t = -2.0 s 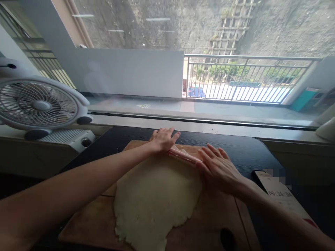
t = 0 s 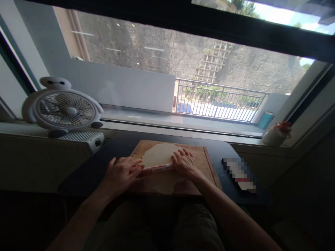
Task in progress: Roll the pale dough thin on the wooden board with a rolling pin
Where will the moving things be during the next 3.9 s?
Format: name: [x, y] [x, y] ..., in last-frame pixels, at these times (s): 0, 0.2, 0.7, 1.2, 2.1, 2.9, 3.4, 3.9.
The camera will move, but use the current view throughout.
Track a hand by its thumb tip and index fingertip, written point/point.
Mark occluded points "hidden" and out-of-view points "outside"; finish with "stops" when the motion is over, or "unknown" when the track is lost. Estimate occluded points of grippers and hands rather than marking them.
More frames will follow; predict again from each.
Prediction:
wooden rolling pin with red and white label: [156, 169] [154, 175] [157, 171] [160, 163] [158, 169] [160, 163] [160, 167] [161, 168]
left hand: [143, 168]/[144, 164] [135, 167]/[136, 167] [136, 158]/[136, 160] [135, 158]/[135, 163] [134, 160]/[135, 162] [135, 158]/[135, 162] stops
right hand: [175, 158]/[174, 156] [176, 165]/[176, 159] [175, 169]/[176, 158] [179, 140]/[179, 138] [180, 160]/[179, 157] [179, 148]/[178, 149] [182, 159]/[180, 157] [183, 169]/[181, 160]

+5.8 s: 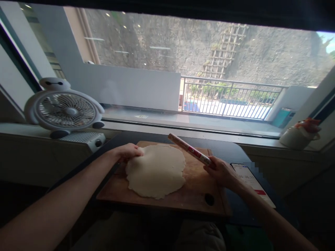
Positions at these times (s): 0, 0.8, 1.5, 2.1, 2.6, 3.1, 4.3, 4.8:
wooden rolling pin with red and white label: [192, 151] [179, 160] [186, 155] [187, 154] [187, 155] [186, 160] [186, 155] [180, 163]
pale sheet of dough: [158, 170] [151, 176] stops
right hand: [206, 167]/[207, 166] [167, 149]/[171, 150] [196, 156]/[197, 152] [197, 152]/[197, 149] [197, 152]/[195, 155] [197, 162]/[194, 157] [197, 149]/[196, 148] [196, 171]/[195, 161]

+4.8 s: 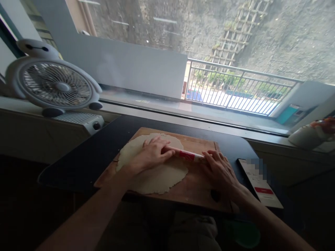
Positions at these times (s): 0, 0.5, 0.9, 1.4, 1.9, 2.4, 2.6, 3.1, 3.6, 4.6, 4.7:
wooden rolling pin with red and white label: [186, 155] [156, 155] [152, 161] [151, 157] [153, 155] [155, 150] [152, 159] [151, 147] [199, 145] stops
pale sheet of dough: [152, 167] [152, 167] [152, 167] [152, 167] [152, 167] [152, 167] [152, 167] [152, 167] [152, 160] [157, 162] [158, 162]
left hand: [171, 151]/[171, 144] [133, 156]/[132, 146] [127, 147]/[127, 143] [129, 148]/[127, 143] [130, 148]/[129, 144] [131, 149]/[130, 146] [130, 149]/[129, 147] [135, 133]/[133, 138] [166, 135]/[157, 134] unknown
right hand: [203, 165]/[202, 155] [173, 141]/[172, 140] [167, 155]/[168, 150] [167, 154]/[168, 147] [168, 144]/[170, 141] [170, 136]/[171, 137] [166, 159]/[168, 152] [166, 146]/[166, 145] [209, 154]/[208, 150] [208, 154]/[207, 153] [206, 156]/[205, 156]

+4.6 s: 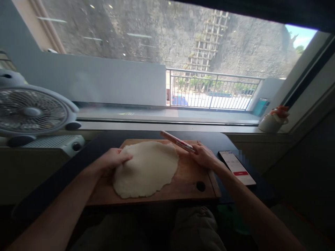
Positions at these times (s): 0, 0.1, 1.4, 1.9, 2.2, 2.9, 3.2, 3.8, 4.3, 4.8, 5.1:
wooden rolling pin with red and white label: [181, 144] [180, 145] [173, 150] [172, 147] [173, 149] [172, 146] [171, 151] [171, 150] [171, 150] [168, 147] [168, 147]
right hand: [191, 153]/[190, 152] [189, 154]/[188, 155] [196, 156]/[187, 155] [183, 143]/[183, 141] [183, 147]/[184, 148] [183, 144]/[185, 141] [181, 152]/[181, 146] [181, 148]/[182, 144] [180, 147]/[180, 145] [180, 143]/[181, 143] [179, 142]/[180, 140]

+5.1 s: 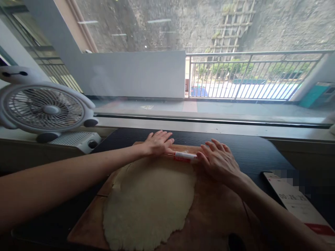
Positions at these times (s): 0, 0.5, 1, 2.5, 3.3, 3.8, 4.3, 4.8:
wooden rolling pin with red and white label: [184, 156] [185, 161] [212, 176] [213, 168] [221, 174] [219, 174] [190, 174] [189, 173]
pale sheet of dough: [150, 196] [150, 196] [150, 196] [150, 196] [148, 200] [152, 185] [151, 200] [151, 200]
left hand: [174, 140]/[172, 135] [171, 149]/[172, 143] [202, 149]/[201, 142] [180, 128]/[179, 131] [164, 166]/[165, 157] [158, 156]/[158, 153] [178, 150]/[179, 147] [177, 155]/[177, 149]
right hand: [200, 154]/[202, 149] [199, 168]/[201, 154] [238, 196]/[228, 189] [236, 183]/[236, 184] [246, 201]/[244, 202] [245, 201]/[244, 203] [206, 188]/[207, 185] [208, 189]/[204, 172]

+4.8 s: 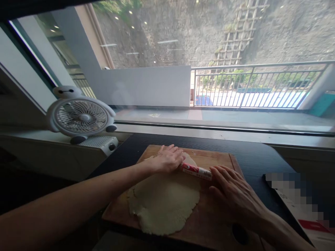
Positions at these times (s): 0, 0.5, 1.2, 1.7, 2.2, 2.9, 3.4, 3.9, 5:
wooden rolling pin with red and white label: [196, 171] [197, 164] [196, 166] [194, 164] [193, 159] [189, 160] [190, 155] [191, 154] [215, 165]
pale sheet of dough: [164, 194] [164, 194] [164, 194] [164, 194] [164, 194] [164, 194] [164, 194] [164, 194] [164, 187]
left hand: [185, 156]/[185, 152] [186, 150]/[186, 145] [183, 156]/[185, 151] [182, 151]/[183, 147] [185, 138]/[185, 135] [181, 148]/[184, 144] [182, 139]/[183, 135] [184, 135]/[182, 132] [158, 154]/[150, 159]
right hand: [213, 184]/[209, 170] [212, 170]/[211, 161] [209, 166]/[207, 159] [204, 167]/[204, 160] [202, 159]/[202, 158] [199, 162]/[197, 158] [199, 150]/[200, 149] [199, 148]/[200, 146] [234, 186]/[237, 188]

